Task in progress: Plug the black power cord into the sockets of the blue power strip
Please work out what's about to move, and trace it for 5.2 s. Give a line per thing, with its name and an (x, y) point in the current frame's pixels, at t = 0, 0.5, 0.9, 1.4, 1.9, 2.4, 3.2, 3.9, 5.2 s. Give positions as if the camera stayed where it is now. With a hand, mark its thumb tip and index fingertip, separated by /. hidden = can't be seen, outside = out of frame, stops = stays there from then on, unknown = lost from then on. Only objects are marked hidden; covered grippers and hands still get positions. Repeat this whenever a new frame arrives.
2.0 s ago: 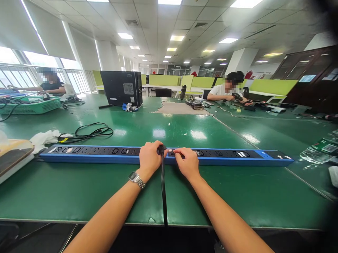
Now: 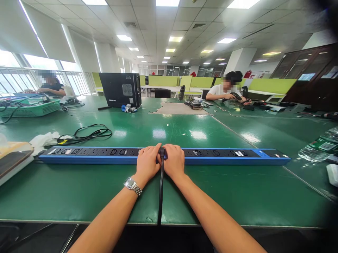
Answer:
black power cord with plug: (162, 152) (162, 151) (175, 147) (197, 148) (206, 150) (198, 150) (192, 152) stops
right hand: (159, 152)/(161, 149) (161, 151)/(160, 150) (171, 144)/(169, 145) (193, 141)/(189, 142) (200, 144)/(198, 147) (192, 145)/(191, 148) (185, 150)/(186, 151) (186, 149)/(186, 151) (186, 152)/(191, 149)

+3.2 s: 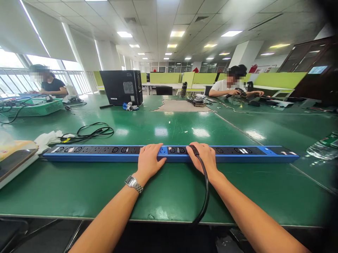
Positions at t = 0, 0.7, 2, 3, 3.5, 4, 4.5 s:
black power cord with plug: (194, 150) (194, 149) (194, 150) (186, 151) (167, 157) (128, 148) (131, 150)
left hand: (164, 157)/(164, 145) (164, 158)/(163, 145) (164, 158)/(163, 145) (168, 157)/(165, 144) (172, 159)/(172, 150) (132, 147)/(129, 143) (136, 150)/(135, 145)
right hand: (187, 147)/(188, 148) (187, 147)/(188, 148) (188, 149)/(193, 147) (180, 152)/(184, 148) (174, 160)/(171, 152) (181, 153)/(180, 154) (182, 153)/(180, 156)

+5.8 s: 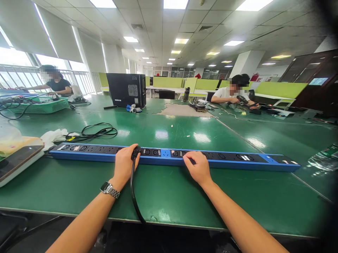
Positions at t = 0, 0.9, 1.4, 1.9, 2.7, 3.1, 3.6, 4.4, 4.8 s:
black power cord with plug: (136, 153) (162, 149) (168, 153) (167, 154) (166, 152) (167, 153) (199, 149) (201, 152) (200, 155)
left hand: (139, 153)/(139, 146) (165, 151)/(165, 145) (168, 157)/(168, 147) (164, 155)/(166, 148) (161, 156)/(165, 147) (163, 157)/(165, 147) (168, 160)/(165, 147) stops
right hand: (185, 156)/(184, 160) (185, 156)/(184, 160) (177, 157)/(176, 153) (166, 153)/(165, 151) (164, 154)/(166, 149) (164, 151)/(166, 149) (195, 144)/(194, 142) (195, 148)/(194, 149) (194, 151)/(192, 150)

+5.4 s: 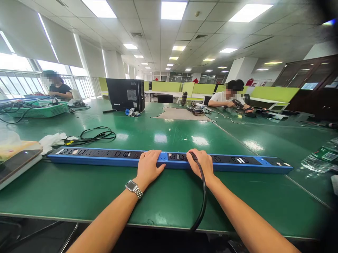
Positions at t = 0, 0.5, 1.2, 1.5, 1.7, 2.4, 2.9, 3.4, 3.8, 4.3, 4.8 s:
black power cord with plug: (193, 156) (194, 158) (193, 157) (194, 158) (195, 158) (196, 158) (195, 158) (195, 158) (195, 157) (204, 154) (174, 162)
left hand: (164, 163)/(162, 153) (163, 164)/(162, 153) (163, 164)/(162, 153) (163, 164)/(163, 153) (163, 164)/(162, 153) (163, 163)/(163, 153) (163, 164)/(162, 154) (163, 164)/(163, 155) (163, 164)/(163, 154) (163, 163)/(163, 154) (170, 169)/(173, 156)
right hand: (188, 153)/(188, 155) (188, 154)/(188, 155) (188, 155)/(189, 157) (189, 156)/(190, 150) (188, 157)/(191, 153) (188, 157)/(192, 155) (188, 156)/(192, 155) (187, 157)/(191, 154) (187, 156)/(191, 156) (196, 149)/(197, 150) (171, 162)/(172, 158)

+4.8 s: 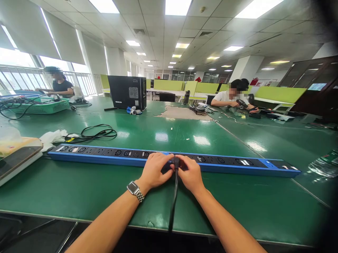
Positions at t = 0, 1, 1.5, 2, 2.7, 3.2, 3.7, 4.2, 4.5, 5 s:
black power cord with plug: (176, 162) (151, 152) (163, 155) (165, 155) (166, 156) stops
left hand: (171, 169)/(174, 157) (154, 152)/(151, 146) (164, 157)/(164, 151) (166, 157)/(165, 152) (165, 159)/(166, 153) stops
right hand: (173, 163)/(174, 158) (178, 164)/(174, 164) (177, 164)/(173, 165) (171, 170)/(167, 172) (174, 167)/(170, 168) (170, 166)/(164, 154) (171, 164)/(164, 151) (169, 167)/(164, 152) stops

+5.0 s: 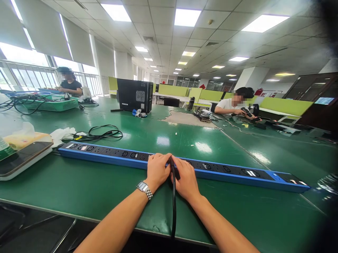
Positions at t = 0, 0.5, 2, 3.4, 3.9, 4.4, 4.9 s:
black power cord with plug: (172, 162) (171, 162) (173, 161) (140, 155) (139, 154) (167, 156) (172, 157)
left hand: (169, 163)/(172, 155) (169, 162)/(172, 155) (169, 162)/(172, 156) (144, 156)/(143, 151) (144, 155)/(142, 149) (171, 159)/(169, 153) (172, 159)/(172, 155)

